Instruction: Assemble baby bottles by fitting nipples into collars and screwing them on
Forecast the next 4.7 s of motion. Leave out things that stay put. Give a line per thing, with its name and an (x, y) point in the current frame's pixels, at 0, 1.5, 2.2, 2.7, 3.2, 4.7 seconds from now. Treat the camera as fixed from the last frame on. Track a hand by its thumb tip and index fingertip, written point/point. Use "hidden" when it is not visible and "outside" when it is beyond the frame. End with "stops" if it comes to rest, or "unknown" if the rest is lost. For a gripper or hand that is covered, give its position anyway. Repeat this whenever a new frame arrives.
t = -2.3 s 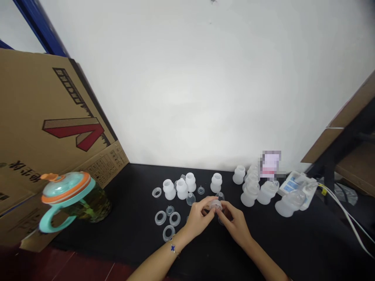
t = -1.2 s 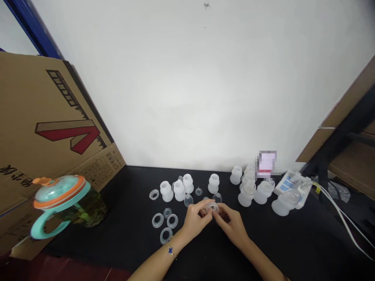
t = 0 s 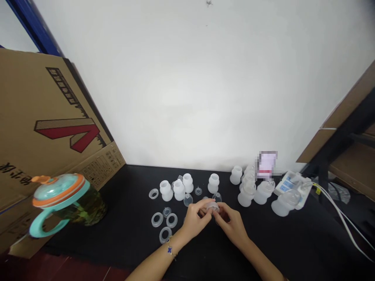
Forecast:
left hand: (211, 210)/(216, 202) (211, 211)/(216, 203) (211, 212)/(215, 204) (211, 210)/(216, 202) (209, 208)/(212, 195) (210, 211)/(208, 217)

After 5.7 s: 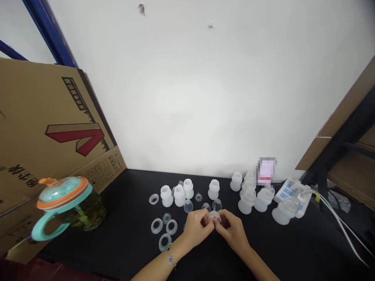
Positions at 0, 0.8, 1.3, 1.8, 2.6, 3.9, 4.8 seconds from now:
left hand: (210, 219)/(207, 225) (208, 216)/(207, 222) (210, 215)/(212, 216) (211, 216)/(210, 220) (210, 219)/(207, 223) stops
right hand: (214, 219)/(216, 223) (214, 216)/(214, 215) (215, 216)/(215, 217) (215, 216)/(216, 217) (215, 218)/(215, 220) (214, 216)/(213, 219) (214, 217)/(215, 223)

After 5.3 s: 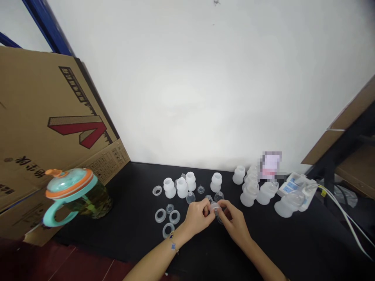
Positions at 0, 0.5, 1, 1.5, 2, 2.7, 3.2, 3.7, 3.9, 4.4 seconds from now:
left hand: (212, 210)/(209, 214) (213, 209)/(210, 214) (214, 211)/(211, 210) (213, 212)/(211, 212) (213, 212)/(215, 204) (213, 206)/(219, 202) (213, 204)/(217, 205) (212, 202)/(217, 203) stops
right hand: (217, 208)/(216, 208) (219, 208)/(216, 203) (219, 209)/(217, 206) (217, 211)/(220, 218) (217, 212)/(222, 220) (212, 217)/(213, 213) (213, 216)/(211, 210) stops

